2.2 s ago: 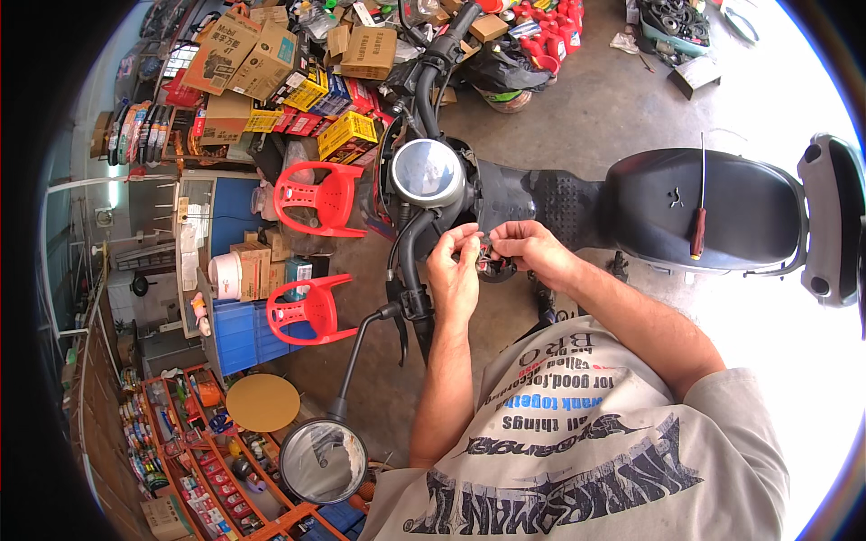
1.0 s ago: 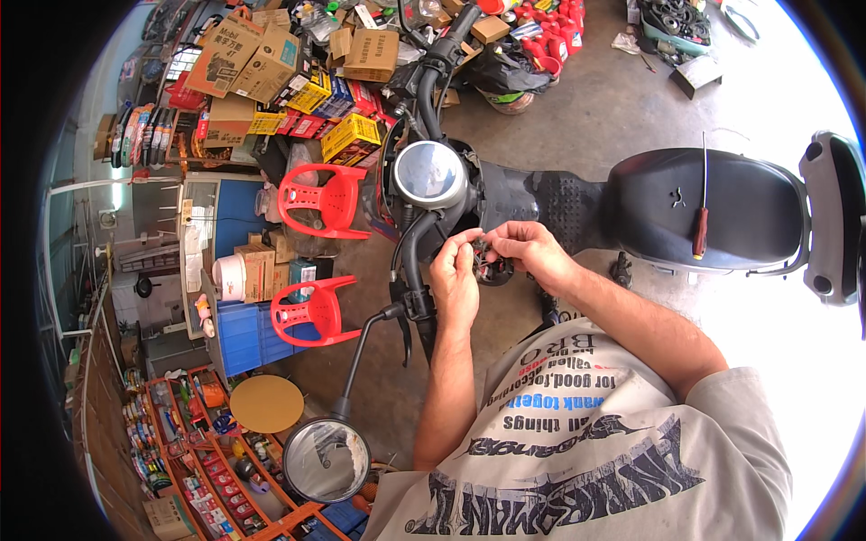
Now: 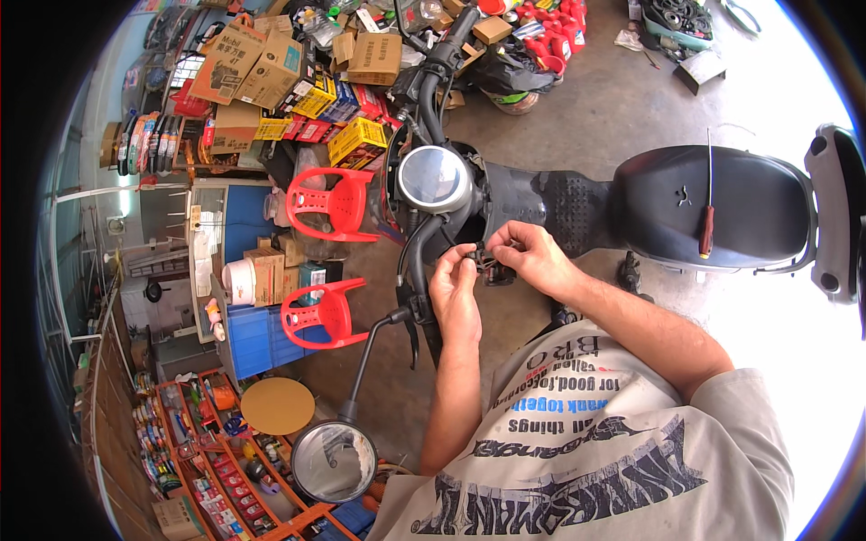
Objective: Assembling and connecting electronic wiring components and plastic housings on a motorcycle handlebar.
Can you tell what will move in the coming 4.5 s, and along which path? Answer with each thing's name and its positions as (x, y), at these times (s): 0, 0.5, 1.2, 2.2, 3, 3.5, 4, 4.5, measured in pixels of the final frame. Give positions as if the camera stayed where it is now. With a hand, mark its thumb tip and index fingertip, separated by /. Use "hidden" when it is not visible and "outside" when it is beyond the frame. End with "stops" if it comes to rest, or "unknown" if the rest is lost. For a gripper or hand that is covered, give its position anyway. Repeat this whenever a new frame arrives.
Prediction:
black wired handlebar switch assembly: (482, 257) (486, 262) (487, 269) (498, 275) (500, 276) (491, 267) (493, 269) (496, 274)
left hand: (469, 259)/(469, 246) (486, 271)/(481, 256) (487, 277)/(481, 262) (499, 288)/(485, 269) (497, 287)/(485, 271) (496, 279)/(473, 257) (502, 280)/(477, 258) (506, 284)/(481, 266)
right hand: (498, 252)/(496, 249) (500, 262)/(501, 259) (501, 267)/(504, 262) (512, 272)/(511, 267) (512, 271)/(511, 266) (511, 273)/(507, 259) stops

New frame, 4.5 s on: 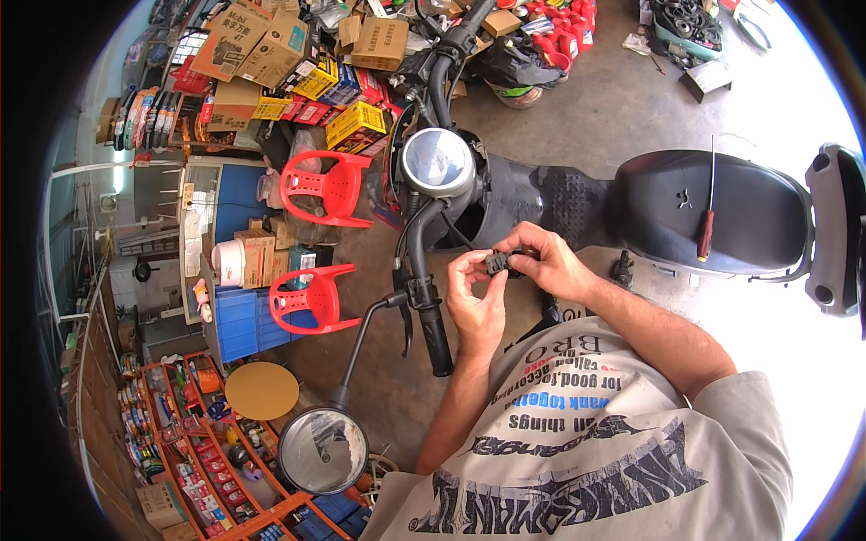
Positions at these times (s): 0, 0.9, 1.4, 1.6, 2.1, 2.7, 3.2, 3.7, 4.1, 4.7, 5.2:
left hand: (505, 273)/(482, 253) (506, 276)/(483, 266) (507, 275)/(481, 263) (507, 274)/(481, 262) (506, 276)/(484, 264) (506, 275)/(486, 264) (503, 271)/(488, 247) (498, 265)/(479, 234) (487, 262)/(474, 229) (479, 262)/(470, 232) (493, 262)/(478, 231)

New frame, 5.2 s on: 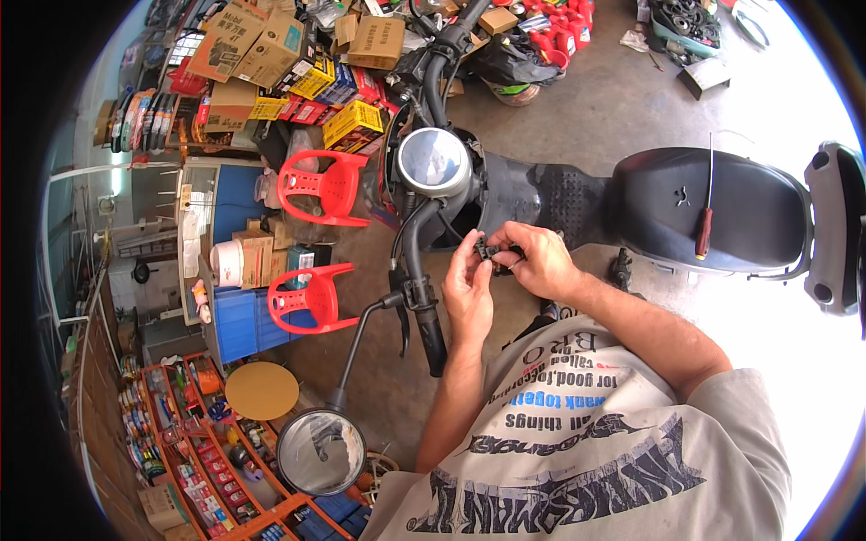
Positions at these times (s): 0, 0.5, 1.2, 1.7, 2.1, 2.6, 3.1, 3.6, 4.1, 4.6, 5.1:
left hand: (490, 262)/(474, 231) (490, 257)/(482, 235) (489, 258)/(485, 241) (490, 260)/(485, 242) (491, 262)/(487, 243) (492, 259)/(487, 241) (499, 260)/(489, 237) (499, 263)/(487, 247) (496, 274)/(486, 247) (494, 277)/(483, 253) (490, 274)/(478, 251)

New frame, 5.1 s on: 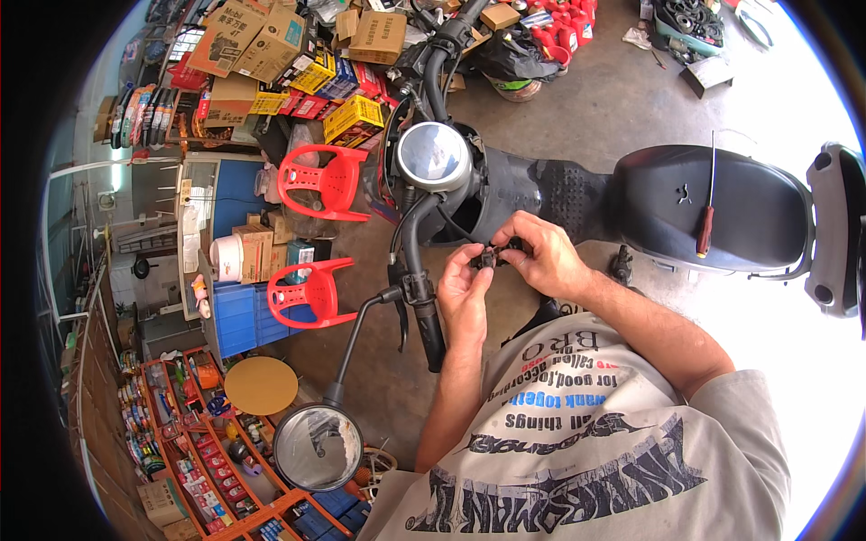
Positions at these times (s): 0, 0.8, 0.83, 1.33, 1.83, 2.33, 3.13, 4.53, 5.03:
black wired handlebar switch assembly: (486, 258) (488, 257) (487, 257) (482, 255) (477, 253) (504, 258) (516, 253) (512, 243) (512, 245)
left hand: (489, 269)/(478, 246) (490, 270)/(479, 248) (491, 269)/(480, 248) (474, 261)/(472, 243) (469, 259)/(466, 241) (508, 268)/(489, 250) (513, 271)/(507, 258) (506, 246)/(507, 257) (506, 249)/(507, 258)
right hand: (510, 254)/(506, 240) (515, 253)/(512, 239) (516, 250)/(514, 238) (518, 275)/(503, 258) (514, 275)/(497, 258) (522, 268)/(521, 256) (523, 263)/(524, 249) (524, 256)/(523, 238) (534, 254)/(523, 239)

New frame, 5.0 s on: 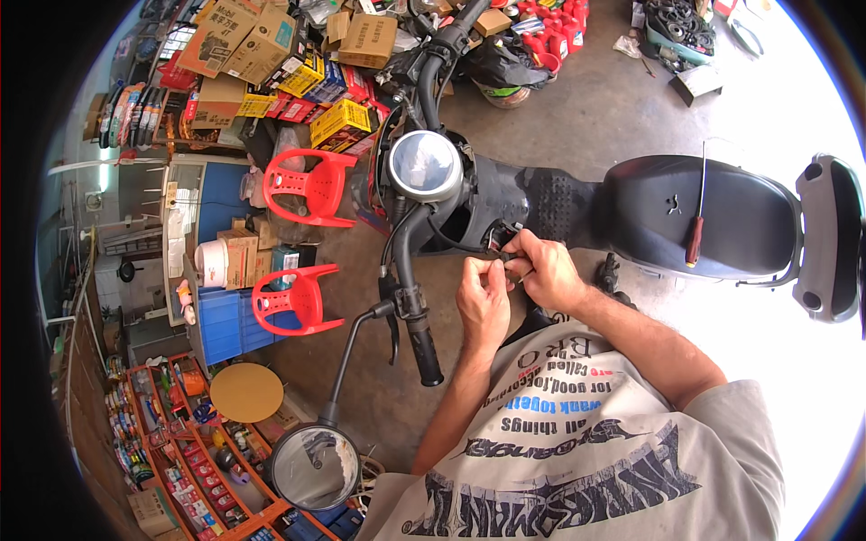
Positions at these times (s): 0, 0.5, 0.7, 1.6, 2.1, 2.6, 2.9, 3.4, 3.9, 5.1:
black wired handlebar switch assembly: (503, 257) (500, 258) (500, 256) (498, 256) (492, 256) (489, 257) (485, 257) (480, 259) (477, 258) (467, 258)
left hand: (498, 261)/(498, 270) (496, 257)/(497, 268) (494, 255)/(496, 268) (484, 246)/(493, 264) (499, 262)/(488, 241) (497, 263)/(490, 244) (494, 263)/(485, 242) (487, 263)/(480, 244) (469, 259)/(474, 247) (442, 258)/(450, 243)
right hand: (525, 266)/(515, 251) (514, 261)/(509, 253) (511, 259)/(507, 254) (508, 255)/(507, 261) (502, 249)/(509, 258) (494, 250)/(505, 259) (488, 250)/(500, 259) (487, 251)/(499, 265) (489, 247)/(496, 263) (519, 249)/(506, 242)

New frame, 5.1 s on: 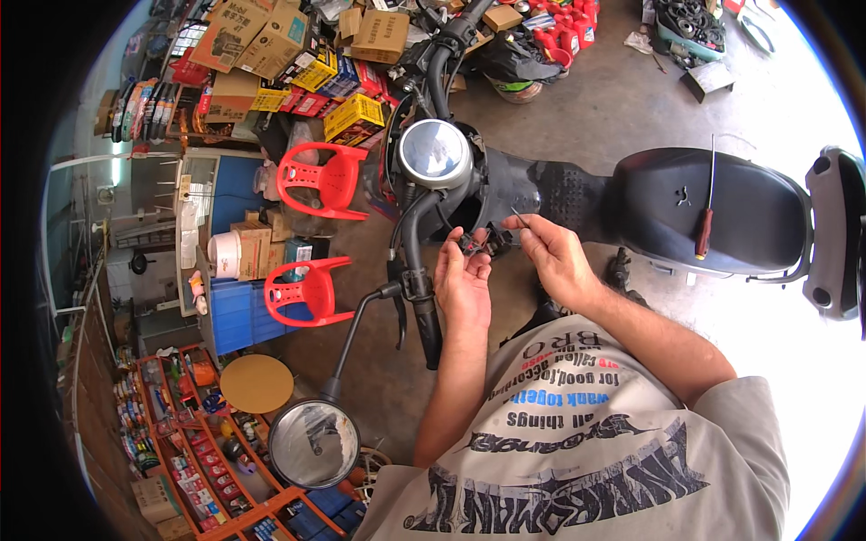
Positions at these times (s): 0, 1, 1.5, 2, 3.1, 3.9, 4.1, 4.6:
black wired handlebar switch assembly: (475, 243) (473, 233) (479, 232) (468, 231) stops
thin metal pick tool: (517, 216) hidden hidden (488, 242) (491, 237) (485, 234) stops
left hand: (451, 243)/(459, 229) (459, 240)/(459, 220) (458, 233)/(463, 222) (441, 230)/(455, 232) (457, 230)/(458, 214) (453, 222)/(459, 211) (452, 224)/(459, 213) (459, 230)/(459, 217)
right hand: (526, 233)/(514, 227) (508, 241)/(505, 211) (515, 236)/(515, 209) (517, 255)/(510, 249) (508, 252)/(514, 253) (504, 242)/(514, 237) stops

